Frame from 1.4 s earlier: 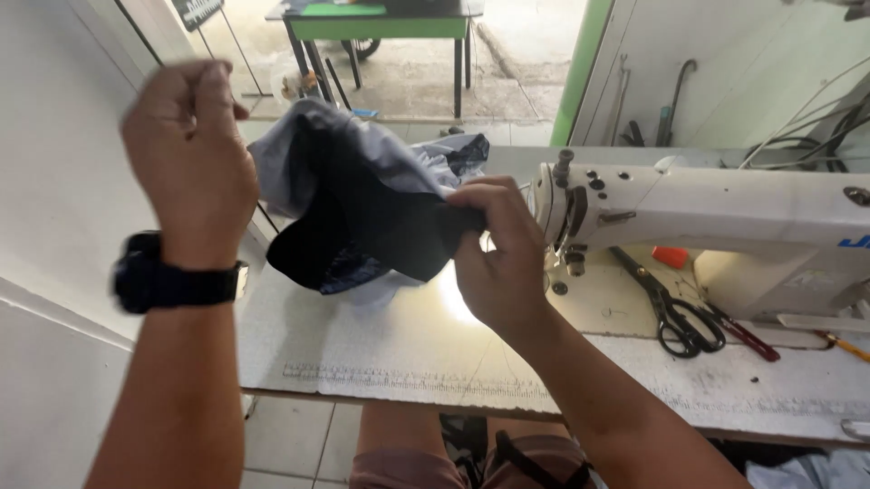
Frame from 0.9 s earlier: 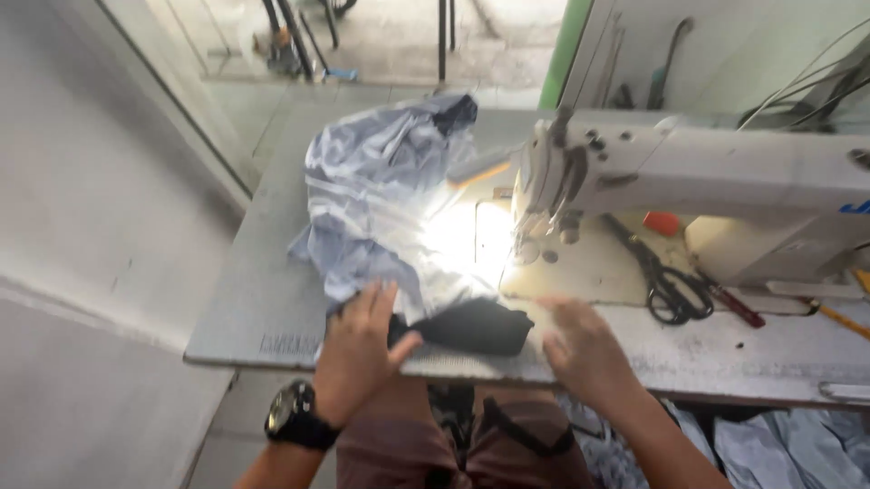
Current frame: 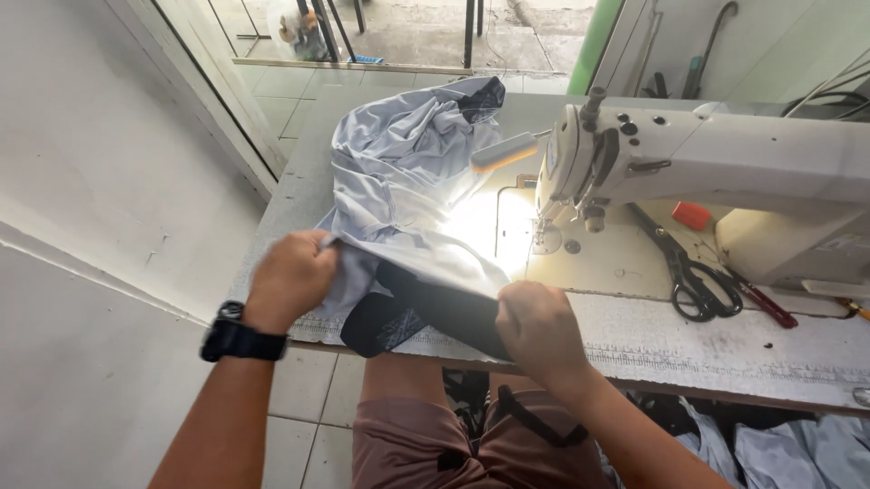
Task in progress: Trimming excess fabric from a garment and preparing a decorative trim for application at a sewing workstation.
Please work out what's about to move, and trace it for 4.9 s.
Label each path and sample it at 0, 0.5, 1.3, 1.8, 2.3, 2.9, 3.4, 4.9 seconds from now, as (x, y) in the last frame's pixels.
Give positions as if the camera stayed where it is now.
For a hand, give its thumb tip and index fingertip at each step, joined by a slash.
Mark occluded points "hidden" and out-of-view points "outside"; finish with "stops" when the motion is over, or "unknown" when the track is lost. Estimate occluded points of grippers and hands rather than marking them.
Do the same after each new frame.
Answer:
light blue shirt with black collar: (408, 224) (407, 221) (429, 219) (427, 224) (425, 215) (415, 213) (419, 206) (405, 222)
left hand: (327, 249)/(338, 270) (382, 300)/(401, 242) (481, 270)/(481, 282) (452, 267)/(455, 264) (437, 262)/(425, 247) (445, 283)/(437, 294) (441, 314)/(445, 304) (433, 387)/(462, 357)
right hand: (511, 302)/(514, 323) (512, 303)/(498, 306) (496, 276)/(491, 295) (500, 292)/(499, 303) (500, 288)/(500, 306) (488, 311)/(487, 318) (470, 296)/(470, 312) (499, 385)/(475, 355)

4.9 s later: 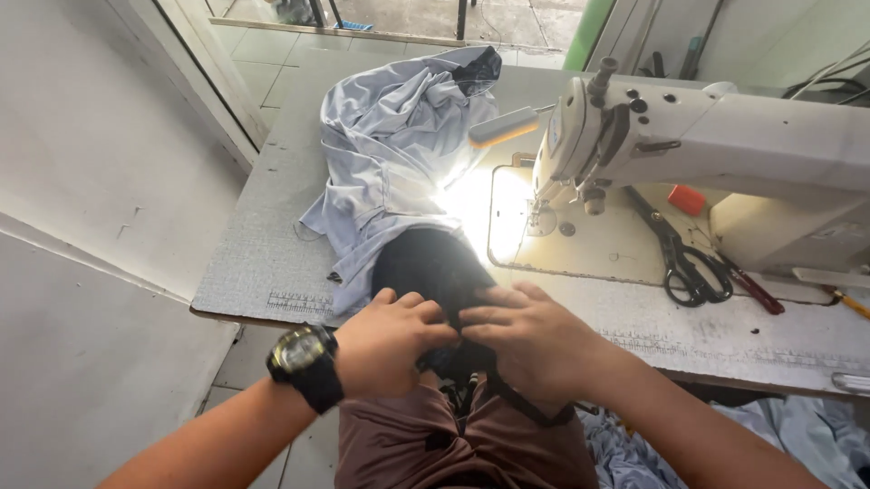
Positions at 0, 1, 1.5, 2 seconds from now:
light blue shirt with black collar: (398, 197) (409, 212) (409, 225) (401, 226)
left hand: (424, 368)/(454, 338) (431, 339)/(439, 337) (448, 385)/(438, 370) (440, 329)/(447, 332)
right hand: (491, 366)/(468, 336) (473, 384)/(478, 326) (456, 407)/(472, 334) (474, 333)/(484, 346)

